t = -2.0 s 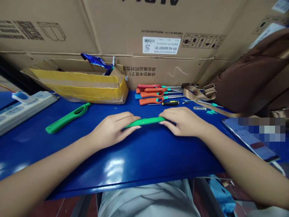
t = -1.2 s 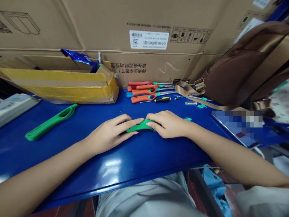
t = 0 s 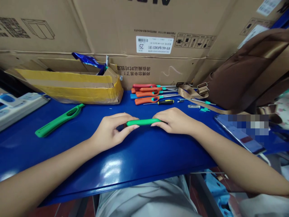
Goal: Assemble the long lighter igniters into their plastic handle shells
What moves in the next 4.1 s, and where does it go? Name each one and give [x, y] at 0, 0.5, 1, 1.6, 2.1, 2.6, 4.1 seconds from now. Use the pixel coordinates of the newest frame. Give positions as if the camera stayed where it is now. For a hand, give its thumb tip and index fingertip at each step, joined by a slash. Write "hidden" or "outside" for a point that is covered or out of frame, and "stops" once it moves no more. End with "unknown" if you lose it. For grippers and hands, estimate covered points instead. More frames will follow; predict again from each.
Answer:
green long lighter: [145, 122] [143, 119] [147, 122] [148, 125] [152, 127] [151, 129] [156, 129]
black and yellow screwdriver: [162, 102] [162, 102] [162, 102] [162, 102] [150, 104] [137, 105] [160, 99]
tiny screw: [125, 113] [125, 113] [125, 113] [125, 113] [125, 113] [125, 113] [139, 113]
left hand: [138, 127]/[140, 123] [133, 122]/[135, 118] [137, 128]/[140, 120] [137, 130]/[140, 123] [141, 133]/[144, 124] [139, 135]/[143, 126] [141, 130]/[141, 120]
right hand: [151, 126]/[153, 125] [157, 123]/[162, 124] [163, 120]/[163, 120] [168, 107]/[165, 100] [156, 108]/[154, 106] [138, 107]/[139, 107] [167, 92]/[167, 99]

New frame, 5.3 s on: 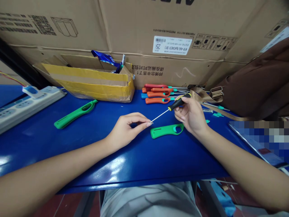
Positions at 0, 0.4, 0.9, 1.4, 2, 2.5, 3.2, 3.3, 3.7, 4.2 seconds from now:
black and yellow screwdriver: [174, 105] [174, 106] [175, 105] [175, 106] [172, 105] [170, 108] [168, 110] stops
tiny screw: [151, 122] [151, 123] [154, 128] [155, 129] [155, 130] stops
left hand: [152, 124]/[153, 125] [152, 125]/[153, 125] [154, 131]/[156, 131] [156, 134]/[156, 134] [158, 141]/[158, 129] [156, 141]/[161, 126] stops
right hand: [181, 97]/[180, 102] [181, 98]/[180, 103] [175, 102]/[172, 100] [161, 114]/[176, 108] [166, 97]/[172, 99] [163, 100]/[169, 102] [163, 102]/[168, 105] [163, 104]/[168, 106] [160, 112]/[166, 95] [161, 120]/[162, 93]

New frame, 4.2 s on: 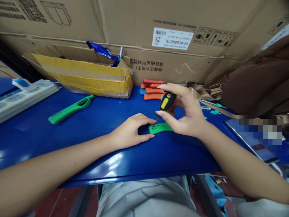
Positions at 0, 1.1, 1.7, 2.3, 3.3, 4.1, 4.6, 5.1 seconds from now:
black and yellow screwdriver: [164, 105] [164, 108] [168, 115] [164, 113] [164, 108] [164, 106] [164, 108] [166, 110]
right hand: [159, 116]/[160, 88] [168, 106]/[160, 86] [167, 117]/[161, 99] [166, 115]/[160, 97] [169, 109]/[156, 93] [168, 108]/[155, 87] [162, 111]/[155, 94] [159, 114]/[159, 100]

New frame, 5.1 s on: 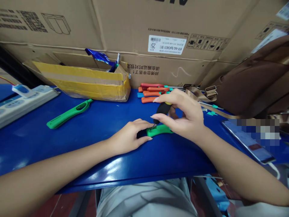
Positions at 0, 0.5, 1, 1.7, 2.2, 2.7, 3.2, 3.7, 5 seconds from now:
green long lighter: [162, 130] [162, 129] [162, 130] [161, 129] [161, 128] [162, 128] [161, 128] [162, 130] [152, 127]
black and yellow screwdriver: [160, 113] [159, 113] [158, 113] [160, 115] [158, 111] [158, 110] [157, 114] [161, 115] [168, 106]
left hand: [152, 139]/[157, 128] [152, 139]/[157, 128] [152, 138]/[157, 129] [153, 139]/[157, 130] [153, 139]/[158, 128] [153, 139]/[158, 128] [153, 139]/[157, 130] [152, 139]/[156, 131] [142, 133]/[146, 120]
right hand: [154, 117]/[153, 104] [157, 116]/[150, 102] [161, 115]/[147, 105] [156, 120]/[150, 105] [162, 113]/[149, 96] [161, 110]/[150, 97] [159, 116]/[149, 108] [152, 118]/[155, 114] [169, 107]/[168, 103]

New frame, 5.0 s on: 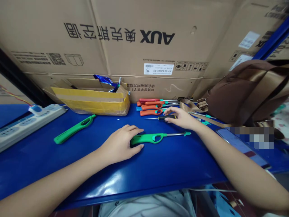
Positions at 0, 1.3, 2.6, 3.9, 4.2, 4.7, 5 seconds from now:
green long lighter: [150, 139] [145, 128] [157, 97] [150, 101] stops
black and yellow screwdriver: [163, 118] [156, 119] [163, 119] [163, 117] [162, 118] [165, 118] [168, 119]
green handle shell half: [75, 129] [75, 129] hidden hidden [89, 120] [129, 138] [144, 141]
left hand: [141, 145]/[145, 132] [141, 134]/[142, 130] [151, 100]/[147, 100] [98, 120]/[95, 115] [94, 127]/[91, 122] [135, 145]/[137, 135] [138, 150]/[144, 133]
right hand: [165, 119]/[164, 116] [161, 126]/[159, 125] [165, 117]/[161, 111] [165, 121]/[160, 115] [163, 122]/[157, 114] [159, 125]/[153, 120] [155, 146]/[149, 131]

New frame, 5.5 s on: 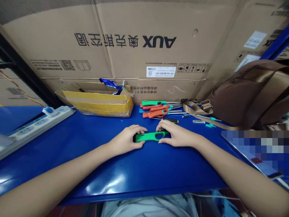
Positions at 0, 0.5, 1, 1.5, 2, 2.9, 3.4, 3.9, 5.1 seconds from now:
green handle shell half: [150, 137] [150, 137] [152, 136] [157, 151] [155, 146] [155, 145] [155, 143] [153, 140] [151, 139]
thin metal igniter tube: hidden hidden hidden hidden hidden hidden [208, 117] [203, 115] [163, 125]
left hand: [143, 142]/[148, 133] [145, 142]/[150, 132] [146, 141]/[149, 127] [145, 137]/[147, 133] [146, 138]/[151, 135] [144, 142]/[153, 138] [140, 140]/[150, 136] [138, 138]/[147, 133] [146, 135]/[142, 130]
right hand: [158, 142]/[158, 134] [158, 141]/[157, 134] [158, 130]/[159, 136] [160, 143]/[159, 143] [161, 141]/[158, 138] [161, 141]/[162, 140] [177, 113]/[176, 113] [200, 118]/[200, 117] [165, 128]/[165, 128]

